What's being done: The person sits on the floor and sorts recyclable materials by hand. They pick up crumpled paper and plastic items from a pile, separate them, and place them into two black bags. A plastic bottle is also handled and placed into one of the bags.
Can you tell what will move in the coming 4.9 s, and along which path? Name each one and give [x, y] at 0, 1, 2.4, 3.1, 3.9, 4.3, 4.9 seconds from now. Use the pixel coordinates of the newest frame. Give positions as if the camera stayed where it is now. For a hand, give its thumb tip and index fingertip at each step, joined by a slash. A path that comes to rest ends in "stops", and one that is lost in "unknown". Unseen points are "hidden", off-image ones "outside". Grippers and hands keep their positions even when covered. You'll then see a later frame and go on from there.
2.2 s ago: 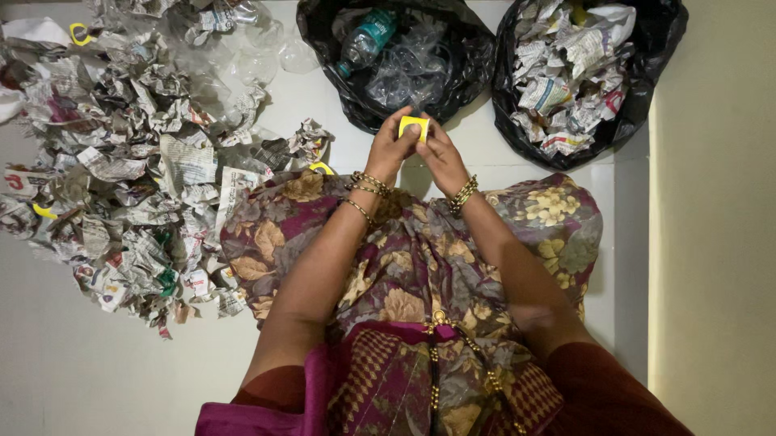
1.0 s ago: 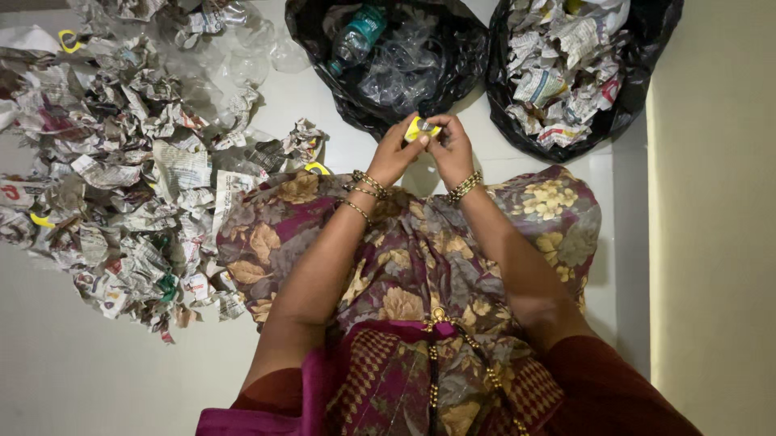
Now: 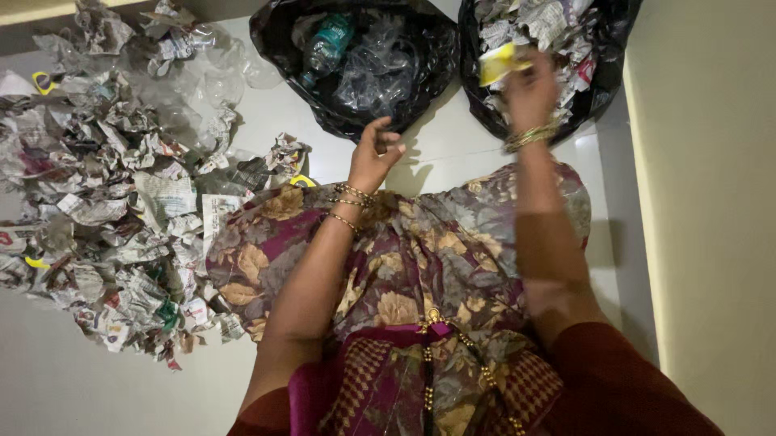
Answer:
small yellow card: [501, 63] outside hidden hidden hidden hidden hidden
crumpled newspaper piece with green patch: [161, 310] [161, 310] [161, 310] [161, 310] [150, 235] [119, 212] [299, 105]
left hand: [403, 149]/[387, 120] [407, 152]/[402, 131] [252, 277]/[250, 265] [180, 277]/[175, 276] [189, 228]/[141, 222] [149, 208]/[113, 204] [320, 104]/[300, 80]
right hand: [513, 77]/[520, 57] outside [378, 203]/[382, 198] [359, 202]/[366, 203] [372, 205]/[375, 194] [375, 201]/[373, 187] [378, 146]/[377, 106]

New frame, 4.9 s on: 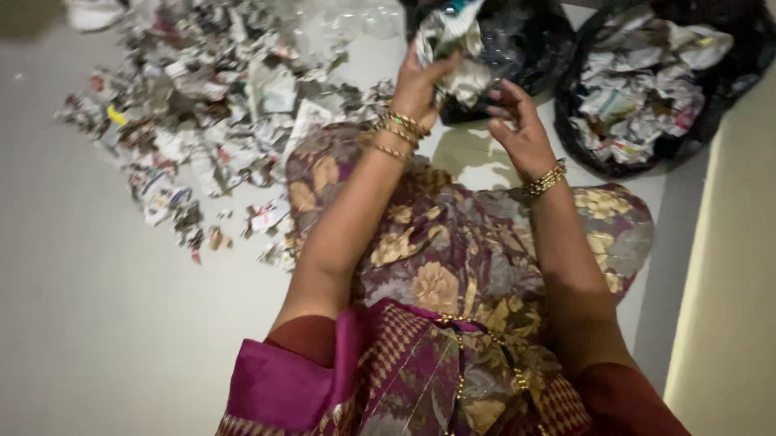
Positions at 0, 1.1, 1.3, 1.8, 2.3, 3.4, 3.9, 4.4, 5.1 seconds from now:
crumpled newspaper piece with green patch: [453, 51] [518, 121] [512, 121] [508, 102] [493, 111] [491, 124] [541, 128] [496, 114] [486, 118]
left hand: [452, 62]/[440, 32] [491, 133]/[492, 117] [485, 119]/[489, 115] [462, 84]/[454, 80] [475, 115]/[473, 102] [486, 136]/[495, 121] [498, 137]/[509, 129] [491, 125]/[491, 106] [472, 119]/[476, 105]
right hand: [489, 124]/[504, 85] [510, 119]/[521, 112] [517, 115]/[527, 108] [514, 120]/[530, 95] [507, 125]/[517, 102] [483, 132]/[493, 104] [547, 114]/[542, 113] [493, 143]/[503, 95] [464, 162]/[484, 116]

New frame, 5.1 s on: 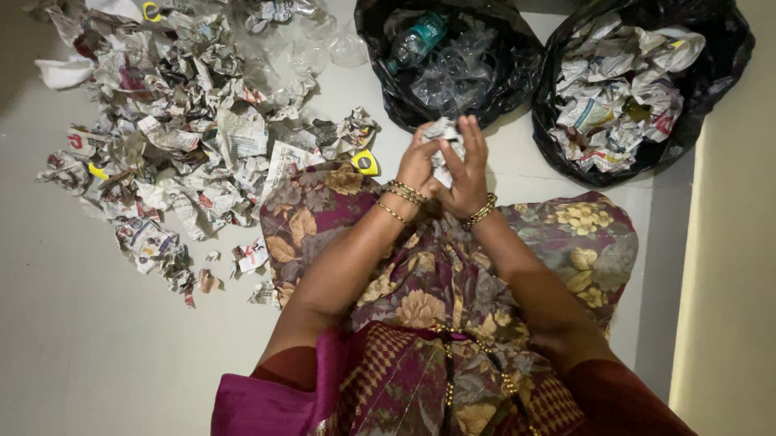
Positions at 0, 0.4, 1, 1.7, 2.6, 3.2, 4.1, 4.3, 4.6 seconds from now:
crumpled newspaper piece with green patch: [444, 140] [467, 162] [469, 143] [442, 141] [454, 193] [452, 199] [453, 196] [453, 190] [460, 183]
left hand: [441, 138]/[443, 124] [444, 141]/[474, 143] [475, 158]/[467, 120] [442, 131]/[442, 128] [573, 296]/[554, 273] [501, 288]/[519, 280] [551, 318]/[571, 331] [572, 310]/[579, 301] [518, 221]/[474, 192]
right hand: [432, 183]/[443, 138] [454, 151]/[461, 143] [498, 145]/[480, 119] [433, 182]/[434, 151] [453, 204]/[453, 192] [453, 208]/[450, 196] [453, 205]/[453, 193] [445, 199]/[451, 185] [453, 191]/[454, 170]

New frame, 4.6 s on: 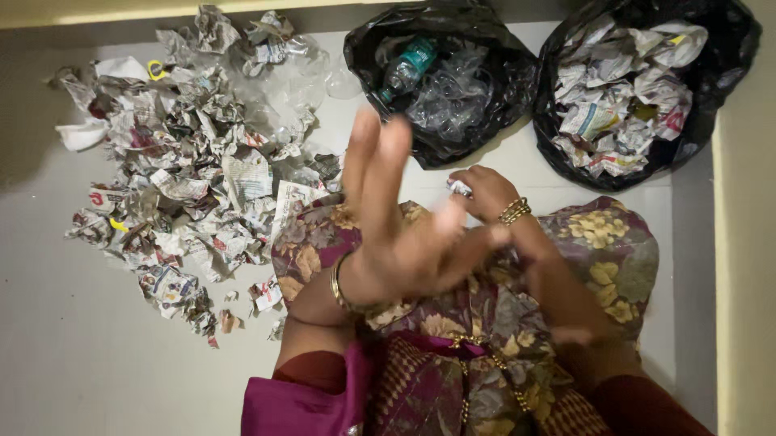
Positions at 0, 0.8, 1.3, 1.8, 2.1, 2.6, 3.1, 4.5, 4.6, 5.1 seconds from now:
crumpled newspaper piece with green patch: [461, 189] [451, 153] [448, 162] [459, 169] [469, 169] [476, 159] [452, 150] [465, 154] [465, 153] [472, 151]
left hand: [504, 220]/[448, 197] [447, 149]/[445, 135] [430, 147]/[442, 156] [449, 153]/[448, 139] [473, 165]/[470, 144] [480, 174]/[467, 138] [449, 154]/[448, 134] [450, 151]/[450, 130] [452, 151]/[452, 129] [459, 153]/[462, 131]
right hand: [455, 198]/[454, 177] [444, 179]/[470, 135] [438, 181]/[461, 139] [455, 175]/[454, 151] [466, 162]/[467, 160] [515, 146]/[484, 143] [477, 156]/[463, 138] [460, 167]/[465, 135] [464, 165]/[467, 135] [473, 156]/[476, 135]

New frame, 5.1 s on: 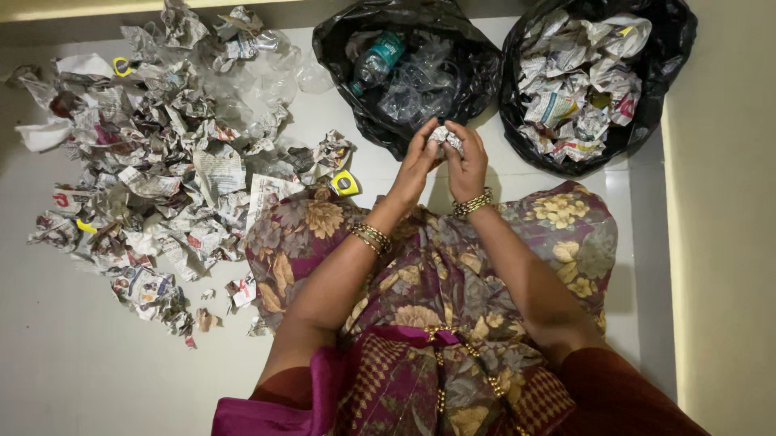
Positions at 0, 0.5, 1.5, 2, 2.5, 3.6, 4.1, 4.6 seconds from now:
crumpled newspaper piece with green patch: [445, 139] [421, 139] [570, 71] hidden hidden hidden hidden hidden
crumpled newspaper piece with purple photo: [332, 151] [332, 151] [332, 151] [332, 151] [332, 151] [319, 137] [352, 113] [419, 137]
left hand: [432, 141]/[436, 120] [426, 139]/[426, 127] [449, 159]/[440, 134] [451, 167]/[446, 142] [426, 174]/[416, 154] [340, 125]/[333, 123] [354, 115]/[349, 101] [422, 160]/[404, 112]
right hand: [446, 144]/[449, 124] [423, 157]/[433, 121] [580, 90]/[592, 73] [609, 97]/[610, 99] [596, 108]/[592, 96] [427, 213]/[422, 209] [426, 217]/[422, 214] [421, 148]/[424, 126]

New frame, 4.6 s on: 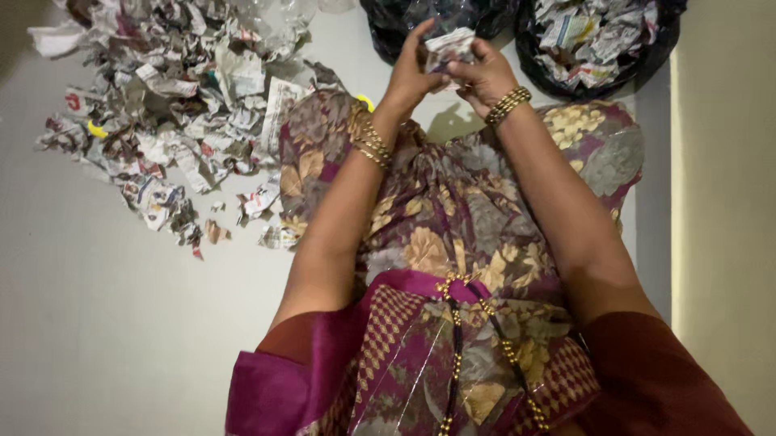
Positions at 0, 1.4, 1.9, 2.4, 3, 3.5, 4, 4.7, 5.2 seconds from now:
crumpled newspaper piece with purple photo: [449, 51] [447, 43] [425, 31] [442, 29] [446, 35] [447, 54] [469, 58] [428, 37] [437, 51]
left hand: [449, 80]/[434, 21] [423, 7]/[430, 5] [405, 6]/outside [438, 31]/outside [419, 38]/[422, 11] [449, 62]/[444, 35] [472, 66]/[469, 43] [420, 40]/[427, 26] [428, 41]/[429, 31]
right hand: [450, 64]/[455, 40] [484, 12]/[483, 4] [427, 73]/outside [450, 52]/[452, 33] [475, 22]/[480, 14] [451, 35]/[444, 27] [486, 16]/[476, 25] [426, 54]/[434, 8] [434, 66]/[430, 28]

